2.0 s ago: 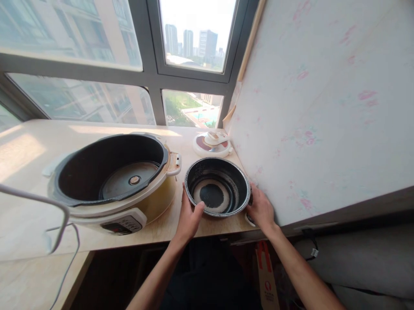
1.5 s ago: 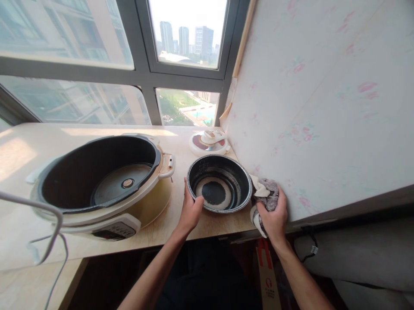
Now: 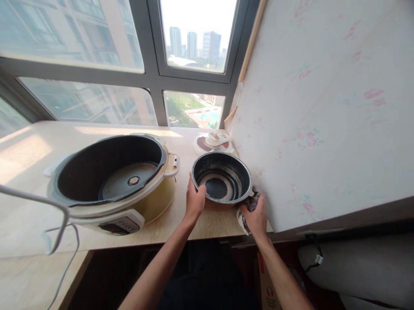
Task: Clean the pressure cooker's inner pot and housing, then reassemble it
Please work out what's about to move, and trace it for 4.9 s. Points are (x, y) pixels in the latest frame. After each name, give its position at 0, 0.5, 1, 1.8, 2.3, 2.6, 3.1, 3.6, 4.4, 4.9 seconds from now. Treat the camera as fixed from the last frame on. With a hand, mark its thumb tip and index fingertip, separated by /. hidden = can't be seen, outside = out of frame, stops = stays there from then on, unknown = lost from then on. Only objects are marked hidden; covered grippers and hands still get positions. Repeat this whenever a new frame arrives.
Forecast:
gray and cream cleaning cloth: (249, 208) (259, 213) (232, 206) (91, 168) (11, 171) (39, 147) (106, 153) (143, 154) (137, 175) (107, 189)
left hand: (204, 186)/(192, 167) (204, 186)/(193, 169) (198, 193)/(193, 181) (72, 208)/(74, 149) (21, 148)/(36, 145) (57, 137)/(31, 128) (120, 145)/(106, 137) (153, 153)/(146, 137) (138, 188)/(159, 171) (86, 202)/(109, 195)
right hand: (242, 203)/(257, 191) (251, 210)/(265, 200) unknown

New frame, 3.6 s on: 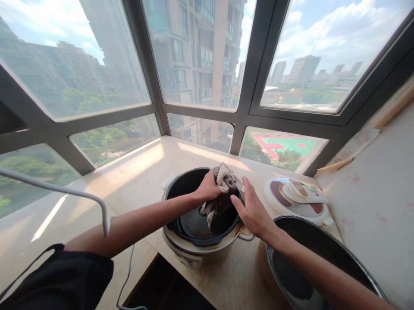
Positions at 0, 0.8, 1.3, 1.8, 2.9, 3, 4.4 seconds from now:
gray and cream cleaning cloth: (222, 191) (217, 220) (193, 221) (190, 214) (190, 213) (190, 212) (217, 204)
left hand: (231, 194)/(227, 174) (216, 238)/(238, 227) (179, 227)/(193, 228) (191, 200)/(195, 209) unknown
right hand: (232, 195)/(240, 175) (239, 189)/(240, 177) (230, 197)/(234, 180) (233, 198)/(235, 182) (235, 199)/(233, 181) stops

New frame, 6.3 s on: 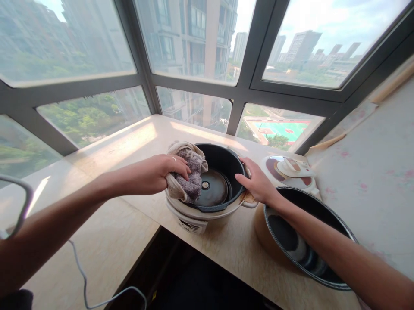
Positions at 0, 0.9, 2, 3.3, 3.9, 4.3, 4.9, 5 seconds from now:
gray and cream cleaning cloth: (189, 170) (185, 148) (160, 178) (196, 181) (182, 149) (197, 145) (223, 148) (227, 148)
right hand: (237, 174)/(235, 158) (237, 174)/(237, 159) (238, 173)/(238, 159) (237, 173)/(237, 159) (237, 174)/(236, 158) (237, 174)/(236, 158) (239, 174)/(243, 154) (239, 174)/(247, 154)

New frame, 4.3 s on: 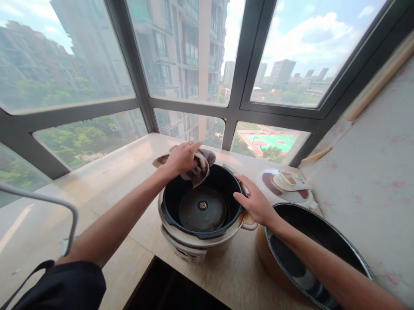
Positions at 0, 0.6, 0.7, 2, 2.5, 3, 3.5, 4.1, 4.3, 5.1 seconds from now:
gray and cream cleaning cloth: (194, 164) (219, 166) (223, 166) (162, 184) (161, 190) (161, 199) (151, 222) (154, 239) (153, 258) (244, 260)
left hand: (193, 159)/(202, 145) (230, 166)/(236, 165) (235, 168)/(240, 168) (155, 185)/(159, 184) (159, 196)/(165, 193) (169, 191)/(175, 190) (163, 231)/(167, 219) (169, 249)/(171, 224) (170, 264)/(174, 246) (240, 269)/(244, 259)
right hand: (235, 193)/(233, 176) (237, 192)/(239, 172) (237, 193)/(243, 171) (235, 191)/(237, 178) (235, 191)/(239, 179) unknown

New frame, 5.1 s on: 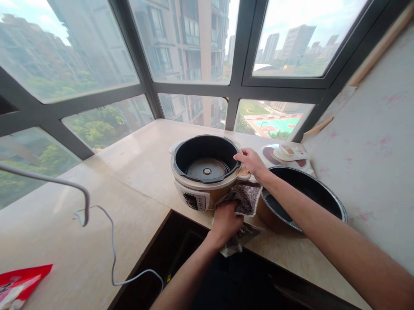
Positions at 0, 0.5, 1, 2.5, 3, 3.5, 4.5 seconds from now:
gray and cream cleaning cloth: (241, 209) (242, 207) (215, 222) (199, 153) (205, 160) (212, 168) (204, 164)
left hand: (238, 214)/(241, 209) (238, 215)/(239, 212) (208, 225)/(211, 222) (210, 151)/(213, 144) unknown

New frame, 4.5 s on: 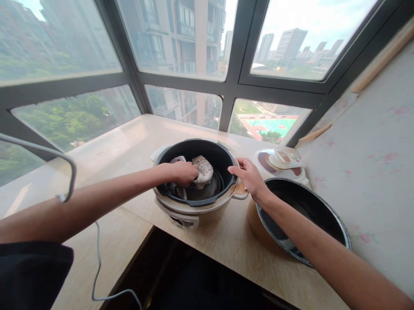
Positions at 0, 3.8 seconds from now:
gray and cream cleaning cloth: (193, 173) (192, 186)
left hand: (187, 182)/(188, 183) (212, 190)/(215, 187)

